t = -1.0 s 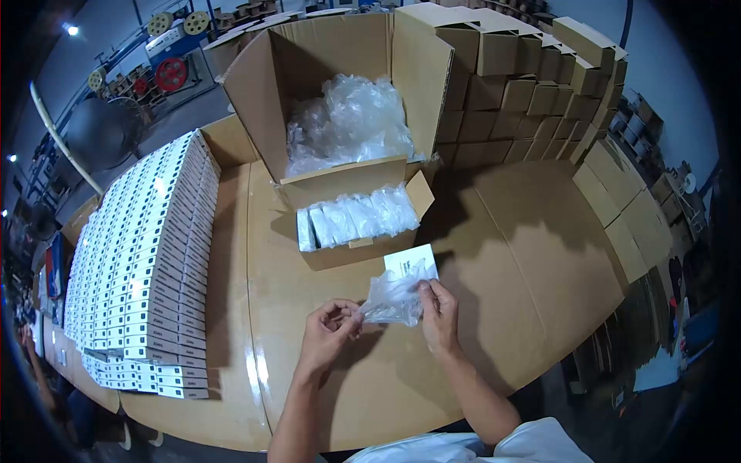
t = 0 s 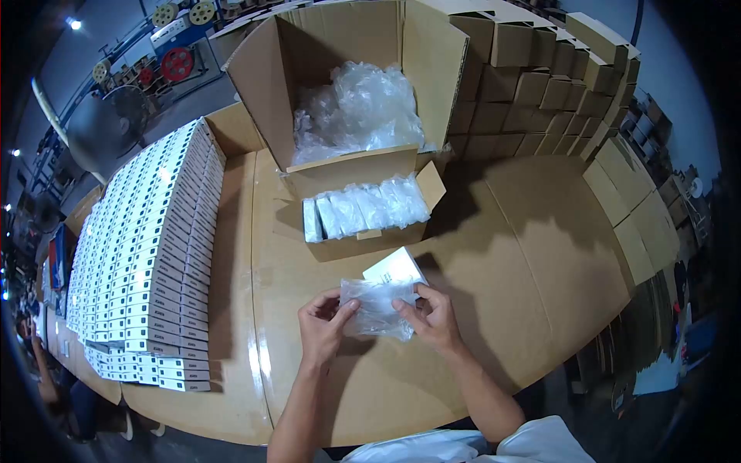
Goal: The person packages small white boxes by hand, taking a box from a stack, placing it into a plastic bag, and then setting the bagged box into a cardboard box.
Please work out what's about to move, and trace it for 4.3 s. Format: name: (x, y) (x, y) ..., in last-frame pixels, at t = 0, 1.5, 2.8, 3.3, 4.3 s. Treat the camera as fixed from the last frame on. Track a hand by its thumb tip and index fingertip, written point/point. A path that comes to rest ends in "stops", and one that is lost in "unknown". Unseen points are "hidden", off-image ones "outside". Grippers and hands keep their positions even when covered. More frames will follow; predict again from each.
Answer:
small white box with logo: (394, 275) (407, 267) (402, 272) (431, 268) (420, 302)
clear plastic bag: (377, 308) (375, 304) (363, 301) (393, 326) (393, 326)
left hand: (354, 301)/(349, 291) (380, 316)/(371, 298) (367, 310)/(362, 299) (391, 332)/(389, 316) (389, 330)/(385, 313)
right hand: (395, 303)/(398, 301) (401, 301)/(405, 296) (406, 305)/(405, 289) (441, 290)/(466, 264) (439, 305)/(453, 282)

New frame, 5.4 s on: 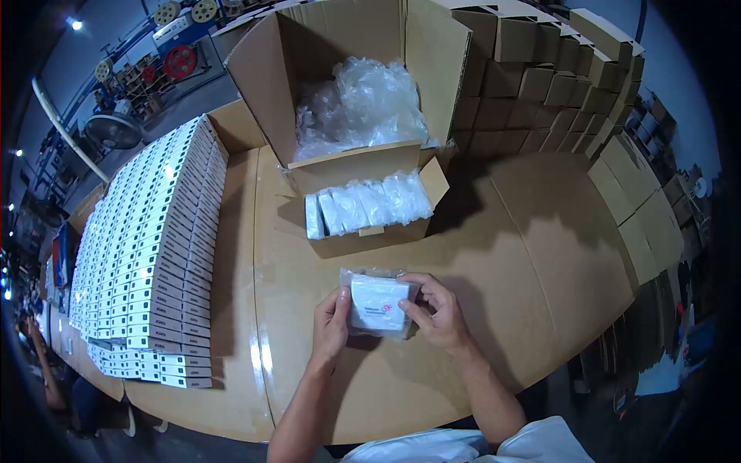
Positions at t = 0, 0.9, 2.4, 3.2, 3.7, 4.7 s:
small white box with logo: (379, 304) (385, 309) (384, 306) (315, 202) (312, 196) (327, 214)
clear plastic bag: (377, 303) (383, 310) (382, 307) (314, 200) (312, 195) (327, 213)
left hand: (344, 288)/(362, 288) (372, 315)/(372, 301) (370, 317)/(362, 293) (297, 333)/(283, 313) (286, 262)/(272, 245) (300, 218)/(304, 228)
right hand: (402, 305)/(402, 281) (407, 310)/(399, 297) (398, 313)/(394, 293) (326, 230)/(329, 211) (310, 216)/(309, 193) (430, 183)/(435, 195)

